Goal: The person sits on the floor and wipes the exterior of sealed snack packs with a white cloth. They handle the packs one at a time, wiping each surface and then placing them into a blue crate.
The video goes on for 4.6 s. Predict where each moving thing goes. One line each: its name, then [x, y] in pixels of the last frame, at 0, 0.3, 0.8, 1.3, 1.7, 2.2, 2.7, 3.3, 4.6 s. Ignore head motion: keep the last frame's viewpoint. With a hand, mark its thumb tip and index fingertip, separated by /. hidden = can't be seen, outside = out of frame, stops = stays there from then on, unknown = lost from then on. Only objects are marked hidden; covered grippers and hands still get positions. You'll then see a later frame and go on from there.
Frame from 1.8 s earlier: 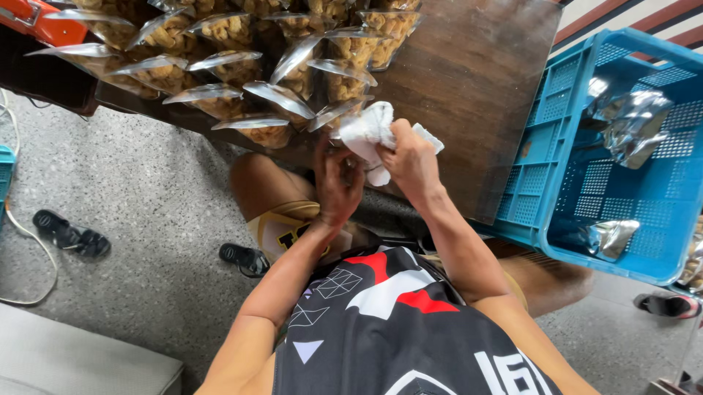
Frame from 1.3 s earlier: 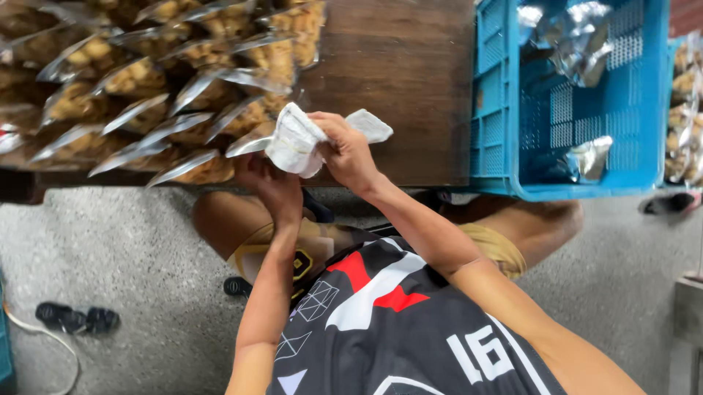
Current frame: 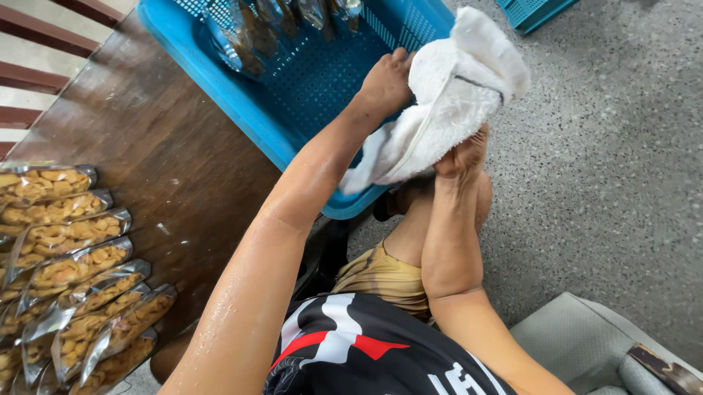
white cloth: [450, 99] [416, 91] [198, 227] [186, 248] [207, 260] [198, 278] [188, 289] [213, 292] [216, 272]
foil snack pack: hidden [348, 50] [122, 274] [138, 303] [165, 299] [170, 315] [182, 314] [203, 321] [203, 293]
left hand: [416, 82]/[420, 67] [341, 81]/[336, 61] [152, 288]/[137, 267] [145, 316]/[124, 297] [121, 361]/[124, 335] [183, 317]/[146, 308] [198, 314]/[172, 306] [215, 322]/[195, 303] [176, 276]/[183, 277]
right hand: [476, 93]/[453, 72] [445, 92]/[415, 70] [191, 263]/[169, 250] [186, 288]/[161, 281] [206, 294]/[179, 270] [195, 298]/[186, 285] [211, 314]/[206, 307] [199, 303]/[187, 295] [214, 292]/[215, 273]

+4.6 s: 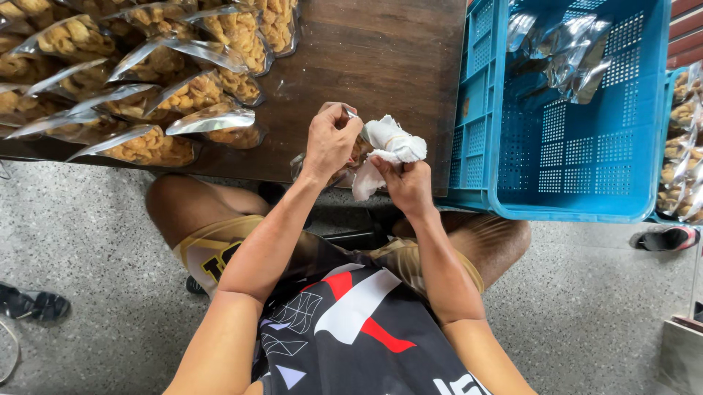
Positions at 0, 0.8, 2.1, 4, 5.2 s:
white cloth: [389, 148] [403, 143] [384, 139] hidden [593, 157]
foil snack pack: [351, 151] [356, 137] [368, 138] hidden outside
left hand: [357, 119]/[354, 126] [366, 120]/[357, 128] [371, 136]/[366, 131] [356, 73]/[335, 43] [542, 50]/[543, 48]
right hand: [373, 159]/[379, 148] [394, 174]/[401, 159] [388, 131]/[392, 126] unknown

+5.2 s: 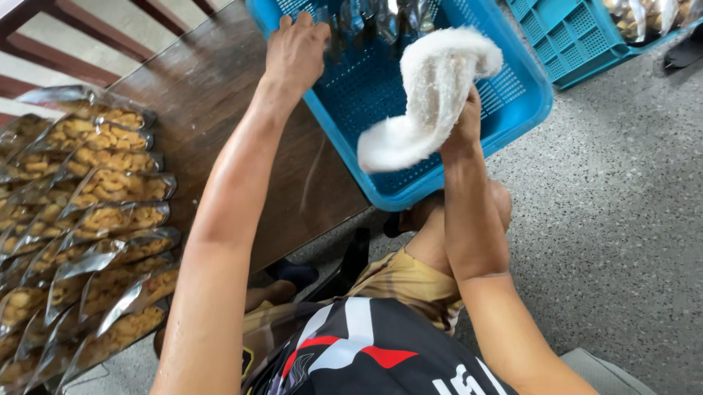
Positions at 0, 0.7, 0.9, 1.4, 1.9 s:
white cloth: [437, 93] [396, 57] [360, 116] [223, 227] [199, 234]
foil snack pack: [330, 35] [342, 31] [313, 55] [186, 225] [178, 269]
left hand: [323, 44]/[324, 40] [326, 19]/[321, 14] [287, 57]/[278, 58] [188, 237]/[196, 245] [176, 260]/[177, 260]
right hand: [439, 84]/[437, 61] [379, 112]/[417, 34] [350, 121]/[398, 35] [217, 258]/[190, 194] [218, 264]/[192, 228]

